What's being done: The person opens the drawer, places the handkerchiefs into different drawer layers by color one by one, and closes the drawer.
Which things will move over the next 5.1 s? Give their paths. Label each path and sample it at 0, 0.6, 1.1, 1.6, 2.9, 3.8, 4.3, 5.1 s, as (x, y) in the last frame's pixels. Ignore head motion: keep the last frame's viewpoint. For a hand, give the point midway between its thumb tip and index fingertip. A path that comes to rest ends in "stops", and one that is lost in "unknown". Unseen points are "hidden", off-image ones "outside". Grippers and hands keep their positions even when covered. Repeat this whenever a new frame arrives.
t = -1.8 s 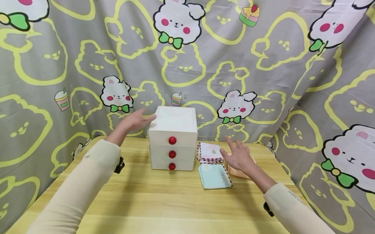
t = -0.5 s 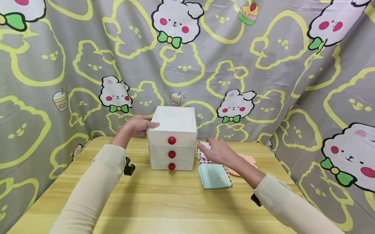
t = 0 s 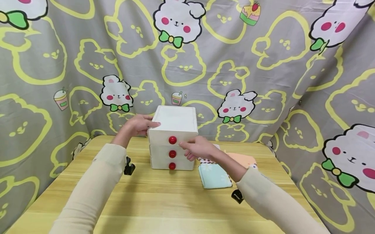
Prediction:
white drawer with red knob: (172, 138) (172, 139) (173, 139) (173, 139) (171, 148) (170, 154) stops
right hand: (181, 147) (171, 142) (171, 138) (170, 139) (167, 153) (167, 161) (167, 164) (170, 170)

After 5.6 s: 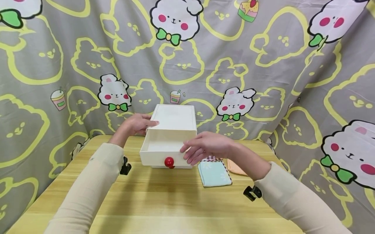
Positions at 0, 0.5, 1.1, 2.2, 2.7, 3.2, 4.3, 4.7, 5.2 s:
orange handkerchief: (236, 168) (236, 168) (236, 168) (236, 168) (236, 168) (239, 165) (236, 162) (238, 158) (234, 146)
right hand: (183, 150) (212, 127) (235, 135) unknown

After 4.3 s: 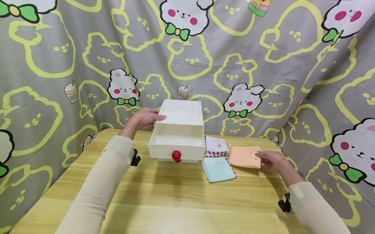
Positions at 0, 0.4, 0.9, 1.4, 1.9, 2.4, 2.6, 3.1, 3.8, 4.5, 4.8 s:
orange handkerchief: (245, 157) (248, 152) (245, 140) (234, 127) (221, 114) (198, 121) (190, 123) (182, 131) (186, 139) stops
right hand: (257, 156) (257, 146) (253, 132) (243, 116) (231, 102) (207, 106) (198, 109) (191, 118) (196, 130) (199, 140) (197, 137)

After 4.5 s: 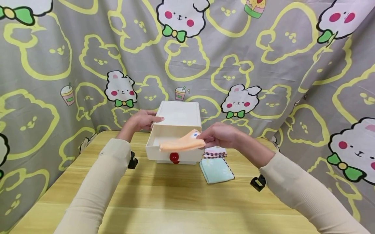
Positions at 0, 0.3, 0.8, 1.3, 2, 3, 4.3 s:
white drawer with red knob: (174, 152) (174, 152) (174, 152) (174, 152) (174, 152) (174, 151) (176, 140)
orange handkerchief: (183, 142) (182, 141) (177, 137) (176, 136) (174, 136) (175, 133) (175, 133)
right hand: (196, 141) (194, 138) (191, 131) (187, 134) (187, 134) (177, 153) (172, 145)

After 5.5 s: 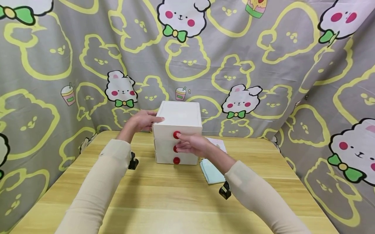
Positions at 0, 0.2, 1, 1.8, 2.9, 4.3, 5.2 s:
white drawer with red knob: (175, 148) (175, 148) (176, 149) (175, 153) (175, 166) stops
right hand: (176, 138) (177, 142) (175, 149) (173, 154) (171, 174) (225, 150) (226, 164)

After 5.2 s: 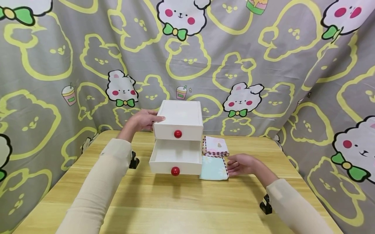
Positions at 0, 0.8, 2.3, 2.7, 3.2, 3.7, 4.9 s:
light blue handkerchief: (214, 168) (212, 168) (214, 149) (202, 150) (199, 153) (203, 156) (191, 153)
right hand: (228, 163) (220, 162) (221, 139) (211, 139) (207, 142) (212, 148) (200, 153)

